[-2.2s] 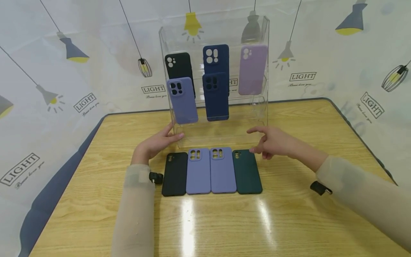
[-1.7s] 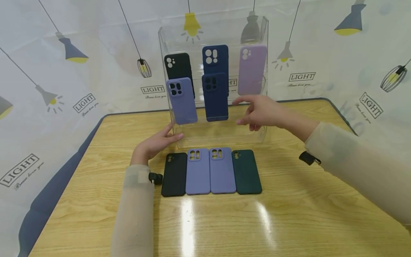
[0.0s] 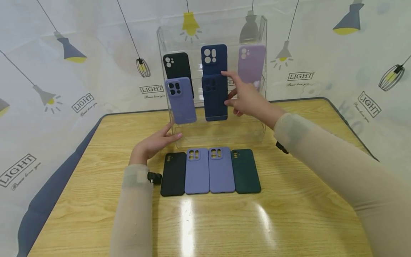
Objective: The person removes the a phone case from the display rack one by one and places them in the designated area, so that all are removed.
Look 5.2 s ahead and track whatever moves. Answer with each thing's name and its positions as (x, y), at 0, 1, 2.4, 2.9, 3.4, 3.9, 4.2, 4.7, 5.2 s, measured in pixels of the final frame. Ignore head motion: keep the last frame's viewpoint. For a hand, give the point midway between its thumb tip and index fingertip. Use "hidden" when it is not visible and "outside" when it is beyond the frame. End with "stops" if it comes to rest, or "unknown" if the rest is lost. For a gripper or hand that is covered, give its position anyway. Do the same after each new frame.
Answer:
navy blue phone case: (215, 98) (218, 97) (248, 120) (274, 143) (274, 163) (269, 166) (269, 167) (268, 167) (268, 171)
right hand: (222, 89) (227, 89) (261, 111) (283, 129) (279, 145) (275, 154) stops

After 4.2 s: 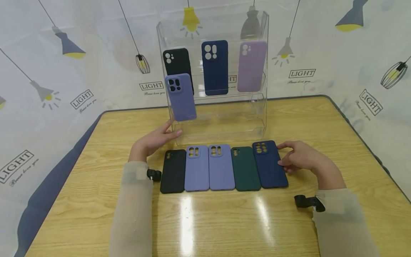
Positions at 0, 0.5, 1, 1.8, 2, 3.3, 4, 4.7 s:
right hand: (275, 153) (275, 154) (275, 152) (244, 116) (236, 108) (186, 86) (188, 92) (191, 89)

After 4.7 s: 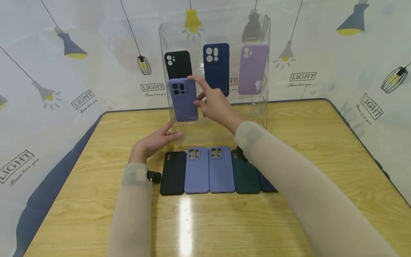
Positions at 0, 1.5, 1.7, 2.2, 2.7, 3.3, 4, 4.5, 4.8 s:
periwinkle phone case: (184, 100) (248, 104) (261, 110) (282, 119) (295, 141) (297, 160) (296, 166) stops
right hand: (192, 91) (256, 90) (268, 95) (288, 104) (298, 125) (297, 144) (295, 149) stops

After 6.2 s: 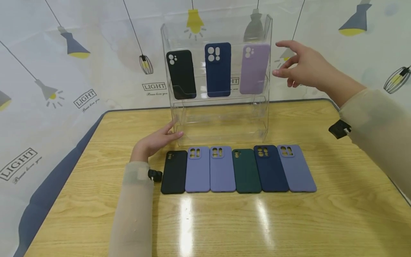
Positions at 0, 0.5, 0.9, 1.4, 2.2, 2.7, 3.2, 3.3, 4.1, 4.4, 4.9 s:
lilac pink phone case: (254, 69) (254, 69) (254, 69) (250, 70) (245, 68) (246, 55) (241, 76) (241, 87) (321, 153) (327, 165) (326, 167)
right hand: (271, 61) (263, 54) (262, 57) (257, 58) (251, 57) (254, 45) (255, 66) (254, 75) (319, 136) (323, 147) (320, 150)

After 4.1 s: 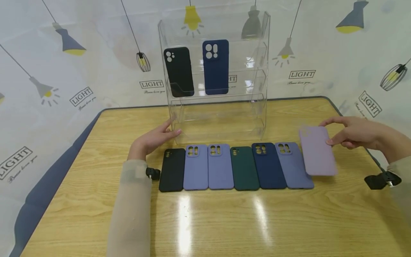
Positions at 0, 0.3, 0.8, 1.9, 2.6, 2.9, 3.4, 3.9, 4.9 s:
lilac pink phone case: (318, 151) (324, 162) (323, 164) (323, 175) stops
right hand: (316, 133) (320, 144) (317, 147) (312, 144) (265, 124) (259, 119) (250, 118) stops

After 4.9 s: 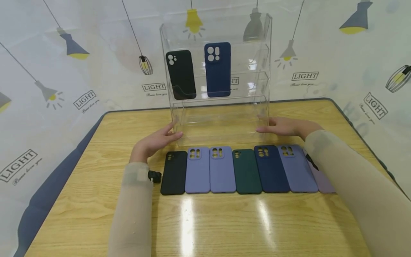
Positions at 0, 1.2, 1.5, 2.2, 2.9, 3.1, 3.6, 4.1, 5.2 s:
black phone case: (181, 75) (181, 75) (181, 75) (182, 77) (184, 78) (184, 77) (176, 54) (160, 76) (143, 166)
left hand: (182, 125) (173, 59) (176, 63) (174, 66) (178, 68) (178, 68) (167, 50) (151, 67) (142, 149)

